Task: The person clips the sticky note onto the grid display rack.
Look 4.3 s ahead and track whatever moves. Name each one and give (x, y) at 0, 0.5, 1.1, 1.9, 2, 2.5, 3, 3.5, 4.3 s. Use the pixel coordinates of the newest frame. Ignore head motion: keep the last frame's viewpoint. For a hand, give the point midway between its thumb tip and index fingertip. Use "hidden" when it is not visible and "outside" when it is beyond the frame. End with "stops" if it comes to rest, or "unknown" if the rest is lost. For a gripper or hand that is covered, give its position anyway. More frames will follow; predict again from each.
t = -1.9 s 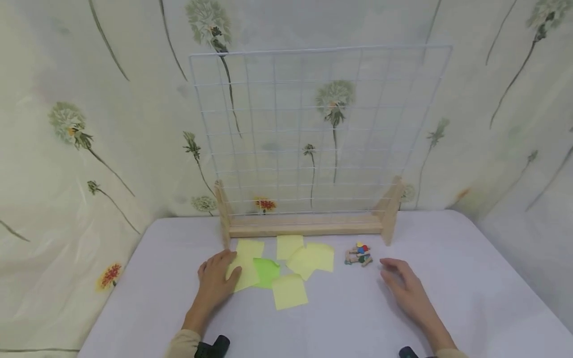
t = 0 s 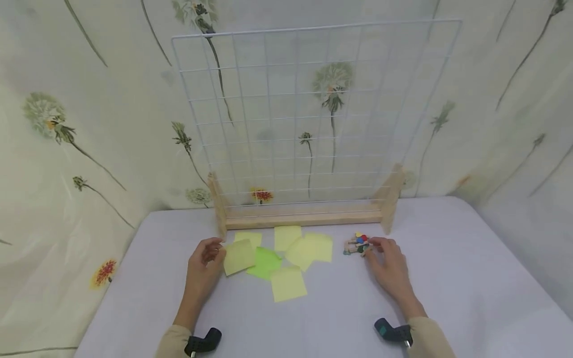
yellow sticky note: (239, 257) (246, 243) (258, 220) (253, 213) (252, 211) (248, 187) (247, 169) (247, 160) (243, 145)
left hand: (237, 243) (245, 231) (254, 207) (250, 202) (249, 200) (245, 181) (244, 165) (244, 156) (239, 141)
right hand: (377, 244) (374, 248) (374, 249) (371, 253) (371, 254) (371, 253) (372, 252) (373, 247) (362, 248)

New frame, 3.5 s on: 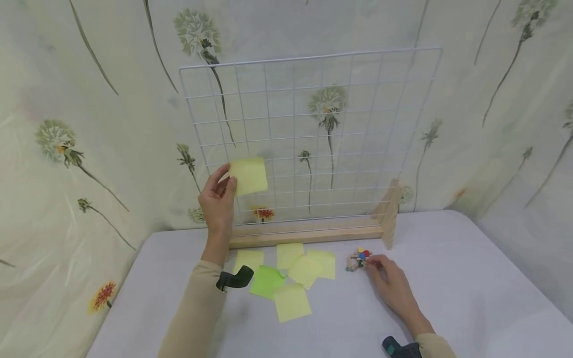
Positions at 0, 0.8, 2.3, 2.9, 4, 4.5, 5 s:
yellow sticky note: (249, 176) (244, 162) (246, 145) (249, 144) (249, 140) stops
wooden clip with teal heart: (361, 261) (354, 261) (342, 242) (335, 218) (333, 195) (328, 181) (319, 170)
left hand: (246, 172) (242, 158) (243, 143) (245, 141) stops
right hand: (375, 261) (364, 261) (354, 237) (347, 215) (344, 193) (339, 179) (329, 168)

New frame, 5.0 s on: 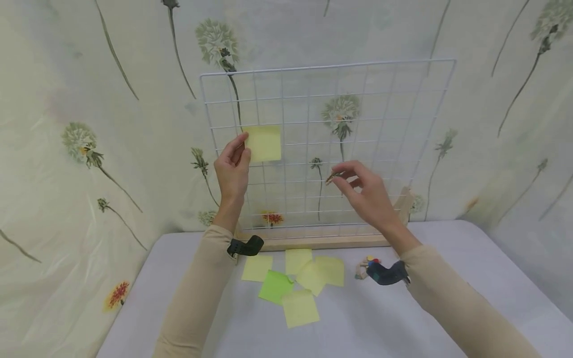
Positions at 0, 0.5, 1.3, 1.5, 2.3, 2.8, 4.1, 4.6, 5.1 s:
wooden clip with teal heart: (331, 177) (319, 163) (307, 154) (302, 150) (291, 142) (281, 136) (272, 120) stops
right hand: (342, 176) (333, 161) (321, 153) (315, 150) (303, 142) (295, 135) (284, 120) (283, 119) (280, 118)

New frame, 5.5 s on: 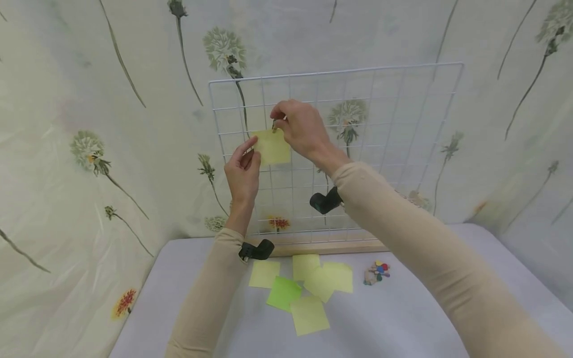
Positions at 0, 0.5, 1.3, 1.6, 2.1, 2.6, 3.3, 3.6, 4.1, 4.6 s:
left hand: (270, 146) (270, 146) (267, 157) (267, 159) (269, 173) (273, 185) (280, 204) (285, 217) (288, 240) (288, 261)
right hand: (285, 123) (283, 124) (294, 129) (302, 140) (318, 164) (330, 182) (347, 197) (353, 207) (367, 226) (381, 250)

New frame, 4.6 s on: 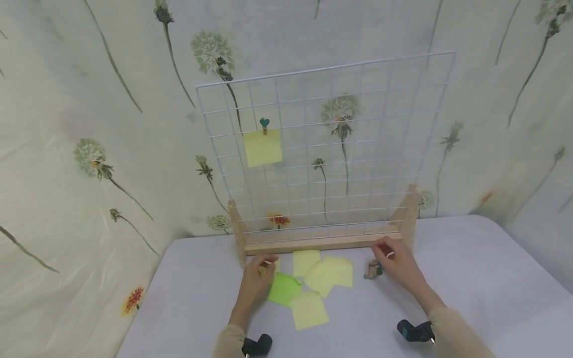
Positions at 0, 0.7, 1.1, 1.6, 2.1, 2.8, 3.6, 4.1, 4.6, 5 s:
left hand: (286, 258) (284, 267) (284, 267) (286, 269) (288, 271) (288, 274) (290, 276) (288, 275) (285, 272) (284, 270)
right hand: (380, 245) (396, 256) (402, 258) (400, 263) (400, 259) (399, 260) (396, 265) (395, 265) (393, 266) (391, 269)

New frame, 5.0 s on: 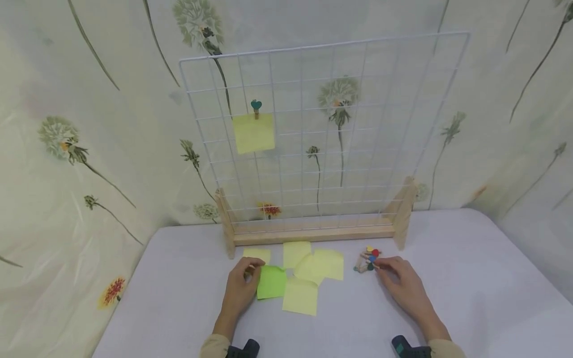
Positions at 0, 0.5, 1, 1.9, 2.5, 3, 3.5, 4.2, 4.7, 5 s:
green sticky note: (270, 282) (268, 280) (263, 273) (268, 270) (271, 265) (275, 257) (276, 252) (284, 236) (287, 228) (289, 223)
left hand: (274, 263) (271, 261) (265, 254) (268, 252) (271, 245) (272, 242) (277, 234) (282, 224) (284, 216) (286, 212)

